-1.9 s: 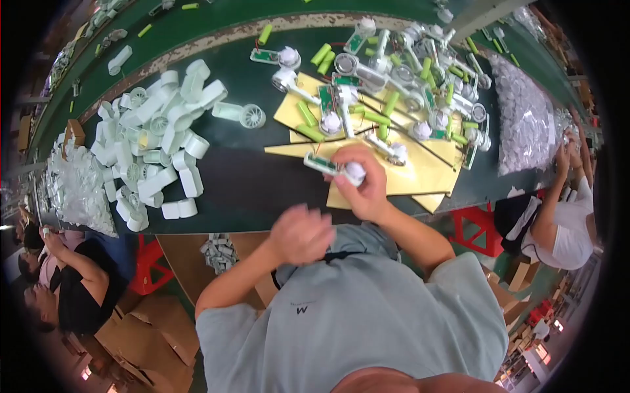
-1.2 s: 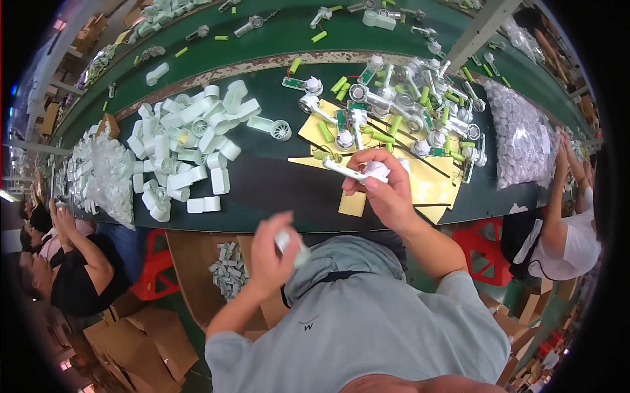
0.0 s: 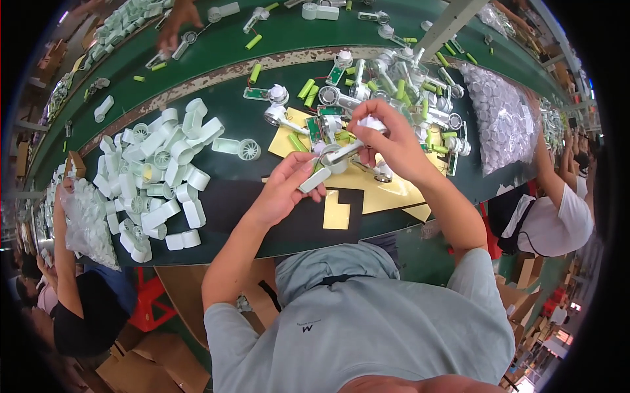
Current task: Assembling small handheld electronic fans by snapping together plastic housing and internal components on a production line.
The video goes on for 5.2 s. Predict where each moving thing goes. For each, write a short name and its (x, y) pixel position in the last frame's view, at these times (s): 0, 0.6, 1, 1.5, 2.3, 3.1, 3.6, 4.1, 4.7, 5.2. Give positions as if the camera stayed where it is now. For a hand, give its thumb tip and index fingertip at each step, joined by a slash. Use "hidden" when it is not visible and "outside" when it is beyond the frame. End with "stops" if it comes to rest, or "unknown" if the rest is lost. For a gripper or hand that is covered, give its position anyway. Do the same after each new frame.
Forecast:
mint green fan housing: (323, 171) (322, 172) (312, 159) (314, 158) (315, 159) (306, 170) (303, 170) (310, 182) (312, 172) (309, 172)
fan motor and battery assembly: (352, 143) (337, 130) (282, 144) (287, 140) (287, 143) (292, 142) (295, 143) (318, 155) (319, 155) (314, 158)
small black foam pad: hidden hidden hidden (359, 198) (333, 212) (304, 169) hidden hidden hidden hidden
left hand: (308, 163)/(321, 155) (309, 174)/(324, 157) (298, 163)/(308, 140) (304, 164)/(311, 141) (306, 165)/(312, 147) (301, 173)/(316, 153) (298, 172)/(312, 153) (282, 183)/(306, 167) (304, 179)/(316, 160) (315, 176)/(313, 157)
right hand: (356, 126)/(355, 121) (340, 99)/(330, 100) (351, 224)/(346, 216) (368, 210)/(364, 204) (335, 224)/(341, 205) (327, 175)/(314, 164) (319, 174)/(307, 162) (326, 151)/(298, 152) (332, 161)/(320, 143) (328, 162)/(317, 146)

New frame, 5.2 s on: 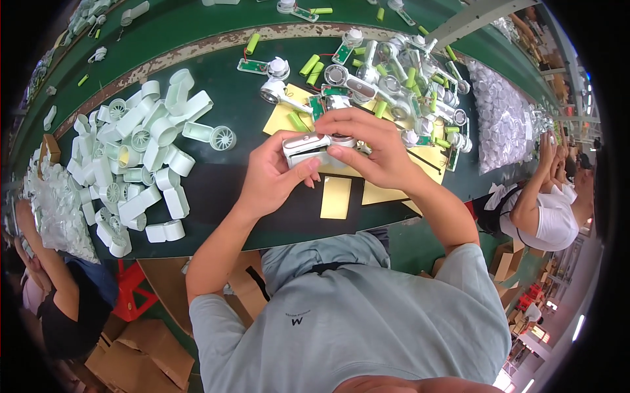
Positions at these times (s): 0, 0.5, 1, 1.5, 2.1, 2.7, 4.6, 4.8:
mint green fan housing: (310, 159) (309, 159) (307, 158) (308, 158) (326, 153) (308, 168) (317, 159) (316, 164)
fan motor and battery assembly: (317, 143) (313, 146) (312, 145) (315, 147) (327, 169) (327, 152) (313, 145) (307, 148)
left hand: (316, 163)/(314, 142) (312, 161)/(307, 139) (310, 160)/(306, 140) (309, 160)/(305, 139) (326, 182)/(321, 143) (315, 170)/(306, 148) (315, 157)/(314, 140) (304, 154)/(313, 139)
right hand: (334, 150)/(322, 131) (338, 157)/(321, 136) (338, 159)/(322, 139) (337, 159)/(322, 139) (358, 128)/(334, 133) (341, 168)/(339, 128) (332, 135)/(327, 129) (327, 147)/(325, 138)

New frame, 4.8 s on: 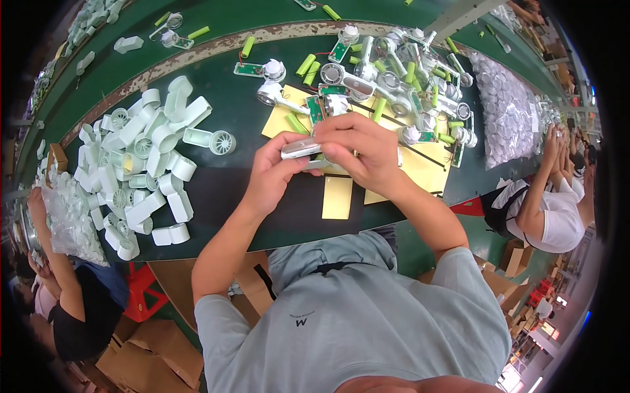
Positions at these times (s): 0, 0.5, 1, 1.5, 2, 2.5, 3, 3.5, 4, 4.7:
mint green fan housing: (314, 164) (309, 163) (319, 157) (311, 160) (301, 147) (280, 129) outside outside outside hidden
fan motor and battery assembly: (305, 148) (308, 150) (324, 159) (318, 172) (320, 149) (299, 136) hidden hidden hidden hidden
mint green fan housing: (211, 140) (211, 140) (211, 140) (211, 140) (211, 140) (211, 140) (218, 145) (215, 122) (320, 142) (333, 158)
fan motor and battery assembly: hidden hidden (254, 1) (254, 1) (254, 1) (254, 1) (254, 1) outside (365, 117) (359, 119)
left hand: (302, 154)/(311, 139) (315, 165)/(313, 141) (318, 171)/(313, 141) (326, 177)/(308, 143) (297, 148)/(302, 148) (291, 146)/(274, 122) (226, 161)/(216, 123) (220, 120)/(220, 110) (311, 129)/(323, 101) (322, 166)/(332, 140)
right hand: (324, 147)/(321, 138) (328, 148)/(323, 140) (346, 135)/(329, 126) (332, 133)/(325, 136) (331, 102)/(315, 135) (298, 111)/(291, 105) outside (223, 12)/outside (332, 123)/(371, 102) (340, 121)/(359, 95)

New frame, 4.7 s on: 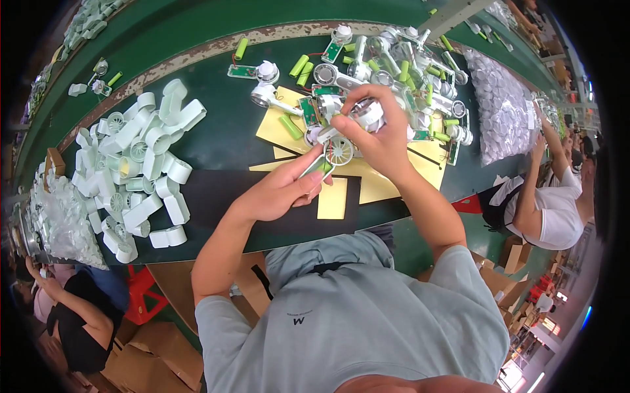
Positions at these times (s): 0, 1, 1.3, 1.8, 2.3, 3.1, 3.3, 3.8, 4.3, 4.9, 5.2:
mint green fan housing: (328, 159) (320, 151) (326, 148) (328, 149) (328, 151) (318, 160) (315, 160) (328, 154) (316, 161) (312, 159) (310, 158)
fan motor and battery assembly: (352, 120) (336, 127) (328, 117) (329, 117) (330, 120) (336, 134) (336, 132) (332, 123) (333, 128) (329, 121) (323, 119)
small black foam pad: hidden hidden hidden (336, 196) (333, 197) (322, 162) hidden hidden hidden hidden hidden
small black foam pad: hidden hidden hidden hidden hidden hidden hidden (328, 208) (322, 163) (315, 160) hidden
left hand: (317, 167)/(327, 141) (311, 156)/(317, 143) (316, 153)/(320, 147) (316, 153)/(321, 145) (311, 155)/(323, 144) (315, 160)/(327, 146) (313, 158)/(327, 144) (311, 157)/(324, 145) (312, 161)/(328, 146) (311, 160)/(327, 143) (308, 158)/(324, 145)
right hand: (334, 122)/(352, 95) (330, 207)/(340, 193) (336, 203)/(338, 183) (332, 208)/(338, 193) (338, 208)/(334, 182) (333, 175)/(325, 155) (332, 177)/(324, 158) (343, 215)/(332, 202) (342, 175)/(333, 162) (328, 164)/(322, 155) (330, 166)/(320, 158)

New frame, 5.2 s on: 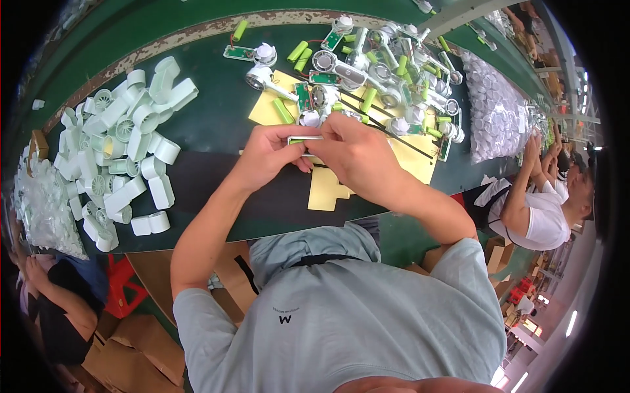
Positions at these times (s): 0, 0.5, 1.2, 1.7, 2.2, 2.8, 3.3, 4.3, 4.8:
mint green fan housing: (305, 145) (325, 164) (309, 144) (310, 143) (313, 144) (299, 144) (290, 140) (312, 147) (312, 143)
fan motor and battery assembly: (323, 106) (321, 131) (324, 122) (313, 131) (313, 132) (308, 131) (304, 127) (319, 133) (318, 130)
left hand: (303, 146)/(319, 133) (303, 167)/(319, 147) (320, 156)/(320, 131) (326, 149)/(320, 130) (327, 151)/(319, 128) (321, 141)/(321, 132) (313, 134)/(308, 129) (324, 154)/(318, 123) (319, 151)/(312, 122)
right hand: (326, 154)/(317, 145) (352, 129)/(322, 104) (340, 122)/(338, 107) (327, 127)/(326, 114) (327, 126)/(327, 114) (315, 131)/(318, 112) (304, 128)/(312, 109) (336, 142)/(337, 123) (334, 144)/(336, 124)

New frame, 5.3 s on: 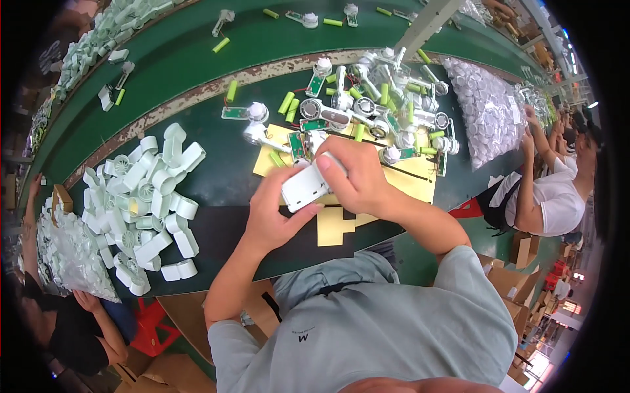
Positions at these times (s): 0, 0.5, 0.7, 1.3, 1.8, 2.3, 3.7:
mint green fan housing: (309, 184) (296, 188) (299, 190) (275, 102) (356, 17) stops
fan motor and battery assembly: (318, 195) (316, 191) (321, 191) (283, 106) hidden hidden hidden
fan motor and battery assembly: (303, 19) (303, 19) (303, 19) (303, 19) (263, 20) (285, 40) (325, 172)
left hand: (317, 203)/(300, 171) (308, 202)/(295, 182) (306, 204)/(298, 185) (251, 159)/(228, 138) (186, 161)/(169, 151) (208, 140)/(185, 132) (308, 179)/(320, 155)
right hand: (320, 161)/(321, 160) (314, 154)/(314, 167) (327, 154)/(315, 170) (299, 83)/(301, 76) (268, 31)/(277, 21) (305, 55)/(296, 28) (354, 165)/(349, 138)

